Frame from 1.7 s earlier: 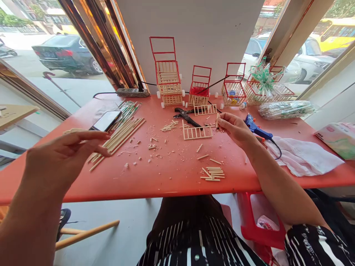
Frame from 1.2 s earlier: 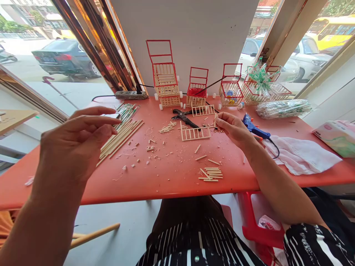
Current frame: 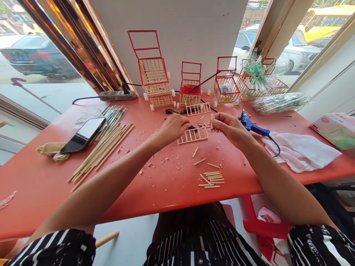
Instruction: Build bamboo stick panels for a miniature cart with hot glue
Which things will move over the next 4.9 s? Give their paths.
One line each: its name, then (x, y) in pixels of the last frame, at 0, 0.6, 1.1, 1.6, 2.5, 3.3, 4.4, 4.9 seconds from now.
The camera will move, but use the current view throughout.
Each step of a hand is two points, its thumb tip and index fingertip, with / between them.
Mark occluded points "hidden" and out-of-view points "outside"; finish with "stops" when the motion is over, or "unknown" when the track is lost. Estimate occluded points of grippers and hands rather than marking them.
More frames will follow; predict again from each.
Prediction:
ladder-shaped bamboo panel with upright post: (193, 135) (193, 135) (193, 138) (194, 133) (192, 138) (198, 124) (199, 123) (199, 127)
left hand: (191, 125)/(191, 128) (192, 131)/(193, 131) (191, 133)/(192, 136) (193, 130)/(193, 133) (193, 132)/(193, 132) (196, 108)/(199, 123) (202, 120)/(197, 125) (203, 124)/(199, 129)
right hand: (210, 120)/(214, 125) (207, 122)/(211, 126) (206, 122)/(211, 126) (206, 122)/(210, 125) (203, 128)/(206, 131) (210, 117)/(215, 121) (213, 120)/(216, 122) (213, 125)/(213, 127)

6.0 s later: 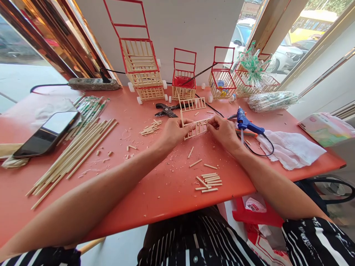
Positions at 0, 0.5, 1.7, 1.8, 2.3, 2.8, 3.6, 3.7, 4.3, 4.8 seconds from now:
ladder-shaped bamboo panel with upright post: (196, 129) (196, 130) (193, 132) (193, 132) (192, 133) (192, 135) (183, 143) stops
left hand: (202, 124)/(196, 128) (198, 127)/(198, 129) (196, 118)/(191, 124) (196, 117)/(192, 122) (197, 124)/(198, 128) (197, 124)/(200, 127) (189, 129)/(188, 132) (187, 129)/(186, 133) (190, 131)/(188, 135) (194, 133)/(191, 132)
right hand: (209, 126)/(208, 127) (209, 127)/(209, 128) (208, 127)/(207, 129) (208, 127)/(208, 129) (207, 126)/(206, 128) (205, 124)/(206, 128) (195, 128)/(199, 132) (197, 126)/(200, 129) (191, 133)/(196, 135) (193, 129)/(197, 133)

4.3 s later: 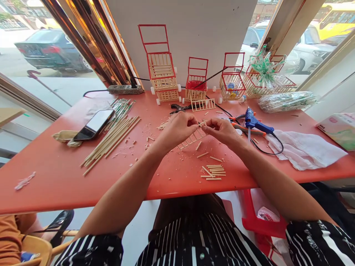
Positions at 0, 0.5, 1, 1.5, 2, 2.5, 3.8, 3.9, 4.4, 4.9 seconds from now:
ladder-shaped bamboo panel with upright post: (192, 137) (191, 136) (193, 136) (177, 123) (182, 124) (181, 123) (192, 137) stops
left hand: (198, 126)/(196, 130) (202, 127)/(199, 128) (200, 127)/(198, 128) (185, 112)/(181, 111) (190, 113)/(186, 113) (192, 113)/(185, 112) (205, 128)/(202, 129) (205, 128)/(202, 129) (205, 127)/(201, 130) (202, 128)/(200, 131)
right hand: (199, 127)/(204, 130) (201, 124)/(204, 129) (207, 120)/(205, 116) (209, 123)/(208, 123) (223, 105)/(217, 114) (202, 128)/(204, 132) (200, 129)/(207, 130) (200, 129)/(207, 132) stops

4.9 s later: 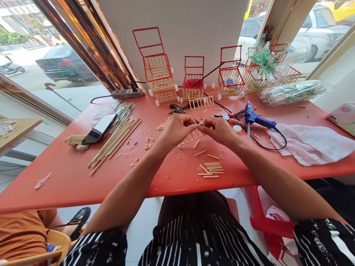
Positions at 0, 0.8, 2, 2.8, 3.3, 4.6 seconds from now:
right hand: (197, 127)/(204, 132) (193, 128)/(201, 132) (200, 121)/(202, 125) (200, 119)/(201, 120) (198, 122)/(203, 124) (197, 125)/(200, 127)

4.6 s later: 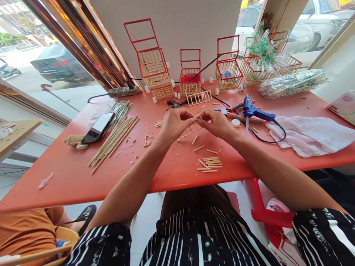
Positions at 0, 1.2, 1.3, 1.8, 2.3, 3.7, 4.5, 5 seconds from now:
ladder-shaped bamboo panel with upright post: (190, 129) (199, 98) (200, 94) (202, 90) (203, 89) (203, 91) (197, 96) (192, 100)
left hand: (198, 118)/(194, 120) (195, 106)/(202, 111) (201, 112)/(206, 116) (203, 116)/(202, 113) (207, 118)/(208, 112) (196, 121)/(202, 110) (207, 117)/(205, 112) (208, 124)/(206, 114)
right hand: (195, 120)/(199, 123) (212, 94)/(216, 101) (214, 91)/(219, 100) (220, 87)/(222, 98) (220, 86)/(222, 96) (221, 89)/(224, 99) (215, 93)/(219, 102) (211, 97)/(214, 104)

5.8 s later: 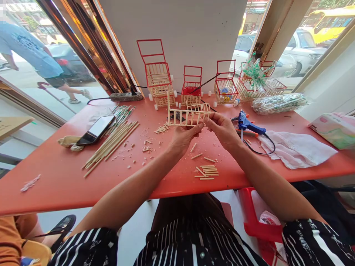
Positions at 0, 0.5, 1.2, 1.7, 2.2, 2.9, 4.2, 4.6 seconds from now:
ladder-shaped bamboo panel with upright post: (187, 118) (186, 117) (189, 115) (186, 118) (191, 128) (191, 134) (191, 133) (191, 131)
left hand: (209, 124)/(200, 125) (206, 119)/(200, 124) (209, 127)/(203, 124) (210, 127)/(205, 130) (194, 119)/(195, 118) (195, 126)/(196, 130) (203, 125)/(196, 129) (196, 124)/(198, 125)
right hand: (203, 118)/(205, 122) (203, 118)/(206, 122) (203, 117)/(209, 122) (202, 118)/(206, 122) (196, 123)/(201, 127) (194, 125)/(202, 130) (192, 127)/(197, 132) (196, 124)/(196, 128)

